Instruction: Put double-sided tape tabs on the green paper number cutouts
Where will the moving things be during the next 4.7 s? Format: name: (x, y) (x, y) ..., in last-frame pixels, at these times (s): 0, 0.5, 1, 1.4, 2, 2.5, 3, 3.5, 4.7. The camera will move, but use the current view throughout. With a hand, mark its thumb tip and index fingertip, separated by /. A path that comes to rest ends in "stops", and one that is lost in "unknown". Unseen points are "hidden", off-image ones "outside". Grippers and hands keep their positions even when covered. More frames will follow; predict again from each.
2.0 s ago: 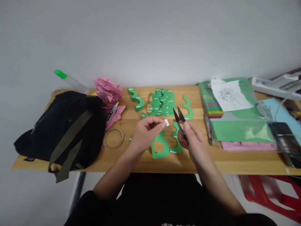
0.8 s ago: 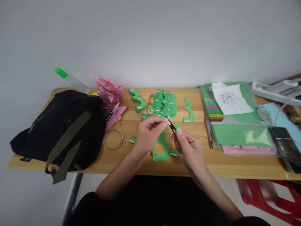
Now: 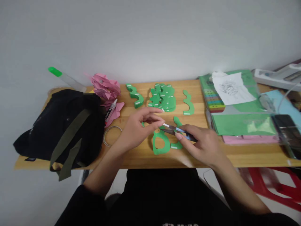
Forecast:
thread snips with blue handles: (178, 131) (180, 136) (183, 134) (175, 129) (168, 123) (168, 125) (171, 124) (175, 132) (174, 141)
green paper number cutout: (161, 143) (161, 143) (161, 143) (161, 143) (162, 137) (160, 135) (161, 134) (155, 139) (158, 135)
small white tape piece: (165, 125) (164, 119) (163, 115) (162, 115) hidden hidden hidden (165, 137) hidden
left hand: (164, 123)/(163, 112) (165, 129)/(172, 121) (162, 136)/(166, 117) (162, 136)/(163, 116) (163, 150)/(160, 141) (163, 149)/(160, 140) (165, 149)/(161, 139) (160, 145)/(166, 141) (162, 165)/(166, 148)
right hand: (177, 134)/(178, 134) (178, 138)/(184, 137) (179, 136)/(187, 135) (166, 134)/(169, 137) (162, 128)/(164, 132) (163, 128)/(164, 132) (167, 128)/(172, 125) (168, 138)/(171, 144) (169, 145)/(171, 149)

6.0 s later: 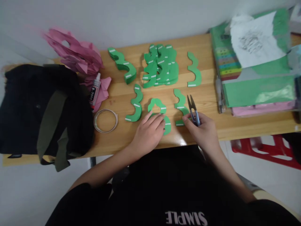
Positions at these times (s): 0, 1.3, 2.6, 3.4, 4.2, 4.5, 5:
thread snips with blue handles: (194, 112) (204, 124) (206, 129) (187, 104) (185, 104) (182, 109) (174, 110)
roll of double-sided tape: (106, 121) (176, 141) (184, 166) (105, 122) stops
green paper number cutout: (160, 114) (160, 123) stops
small white tape piece: hidden hidden (194, 124) (163, 112) (170, 113) (163, 101) (164, 103)
left hand: (165, 129)/(168, 124) (184, 169)/(174, 121) (197, 204)/(199, 122) (157, 134)/(162, 114) (171, 114)/(168, 118) (163, 105)/(161, 106) (165, 104)/(162, 106)
right hand: (183, 117)/(184, 120) (188, 138)/(174, 126) (218, 130)/(213, 140) (178, 114)/(175, 117) (171, 117)/(177, 120) (190, 104)/(174, 119) (182, 111)/(173, 126)

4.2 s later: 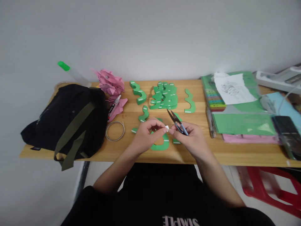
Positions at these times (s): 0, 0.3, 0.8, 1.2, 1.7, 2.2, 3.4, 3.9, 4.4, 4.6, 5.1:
thread snips with blue handles: (178, 123) (176, 126) (170, 126) (171, 127) (174, 136) (175, 137) (185, 115) (182, 110) (180, 113) (179, 113) (190, 110)
small white tape piece: (167, 128) (163, 119) (163, 120) (164, 122) (159, 113) (165, 118) (166, 102) hidden hidden hidden (165, 105)
left hand: (167, 129)/(165, 132) (162, 121)/(161, 122) (164, 121)/(162, 123) (165, 122)/(163, 123) (160, 123)/(160, 116) (160, 130)/(165, 120) (168, 120)/(167, 104) (175, 132)/(174, 124) (176, 134)/(172, 122) (175, 136)/(172, 124) (163, 110)/(165, 107)
right hand: (167, 130)/(172, 134) (180, 123)/(170, 135) (175, 127)/(170, 140) (175, 127)/(173, 141) (173, 139)/(174, 144) (172, 139)/(175, 141) (178, 118)/(179, 123) (178, 114)/(178, 118) (178, 116)/(176, 118) (178, 116)/(176, 117) (184, 113)/(186, 114)

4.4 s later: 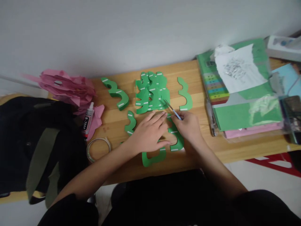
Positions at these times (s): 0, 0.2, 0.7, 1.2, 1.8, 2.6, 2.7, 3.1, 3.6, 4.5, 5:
thread snips with blue handles: (174, 112) (174, 112) (187, 109) (164, 152) (187, 148) (202, 131) (191, 129) (163, 122) (161, 121) (191, 125) (202, 137)
green paper number cutout: (154, 151) (154, 151) (153, 148) (153, 148) (154, 150) (163, 143) (163, 142) (165, 143) (163, 143) (161, 144) (153, 144)
small white tape piece: hidden hidden (153, 114) (150, 161) (169, 159) (186, 135) (178, 135) hidden hidden hidden hidden
left hand: (173, 143)/(166, 126) (172, 145)/(167, 128) (153, 122)/(155, 117) (146, 177)/(150, 164) (142, 167)/(151, 154) (160, 149)/(165, 132) (161, 148)/(163, 132) (161, 149)/(163, 139) (161, 148)/(163, 140) (163, 162)/(158, 154) (148, 156)/(144, 148)
right hand: (172, 116)/(170, 117) (173, 117)/(170, 116) (180, 115)/(182, 115) (156, 165)/(163, 165) (174, 161)/(178, 158) (189, 137)/(192, 138) (181, 136)/(183, 137) (158, 127)/(161, 130) (156, 125)/(159, 129) (185, 132)/(185, 130) (196, 141)/(194, 139)

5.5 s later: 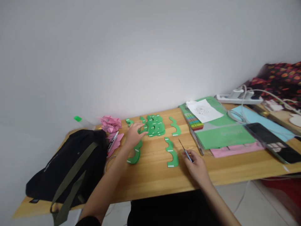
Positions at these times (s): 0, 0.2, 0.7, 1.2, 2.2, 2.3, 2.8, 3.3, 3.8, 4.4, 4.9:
thread snips with blue handles: (187, 153) (186, 153) (186, 153) (167, 153) (179, 156) (181, 162) (173, 166) (168, 160) (165, 152) (170, 150) (170, 151)
roll of double-sided tape: (111, 164) (111, 164) (116, 165) (146, 173) (164, 186) (164, 186) (166, 190) (137, 175) (113, 169) stops
small white tape piece: hidden hidden hidden hidden hidden hidden (163, 163) (151, 159) (140, 156) (161, 158) (162, 159)
left hand: (147, 132)/(145, 126) (137, 136)/(138, 132) (119, 160)/(117, 166) (143, 189)/(142, 190) (164, 207)/(162, 162) (165, 206)/(162, 161) (167, 210)/(166, 162) (138, 186)/(129, 153) (138, 174)/(142, 156) (155, 160)/(158, 154) (161, 160)/(160, 162)
right hand: (182, 154)/(182, 154) (181, 154)/(182, 155) (180, 154)/(182, 156) (162, 159)/(160, 160) (179, 154)/(177, 164) (180, 160)/(188, 173) (172, 167)/(186, 179) (165, 160)/(181, 170) (165, 150)/(164, 161) (161, 159)/(165, 161) (162, 159)/(166, 163)

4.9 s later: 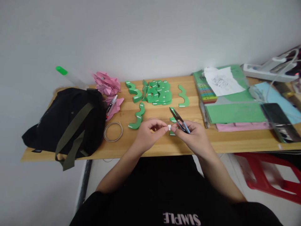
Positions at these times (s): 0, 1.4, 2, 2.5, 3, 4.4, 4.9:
thread snips with blue handles: (180, 121) (171, 122) (178, 131) (178, 134) (181, 123) (197, 120) (194, 120)
green paper number cutout: (174, 122) (174, 122) (174, 122) (174, 122) (174, 122) (162, 123) (164, 122)
small white tape piece: (169, 127) (164, 116) (165, 112) (170, 115) (167, 114) hidden hidden
left hand: (168, 128)/(167, 130) (166, 117)/(162, 119) (164, 123)/(165, 114) (165, 127)/(171, 117) (169, 130)/(167, 115) (168, 134)/(166, 121) (165, 134)/(164, 121)
right hand: (171, 128)/(173, 131) (174, 122)/(170, 135) (177, 133)/(177, 133) (175, 136)/(183, 137) (175, 128)/(174, 128) (188, 119)/(187, 119) (185, 120)/(185, 120)

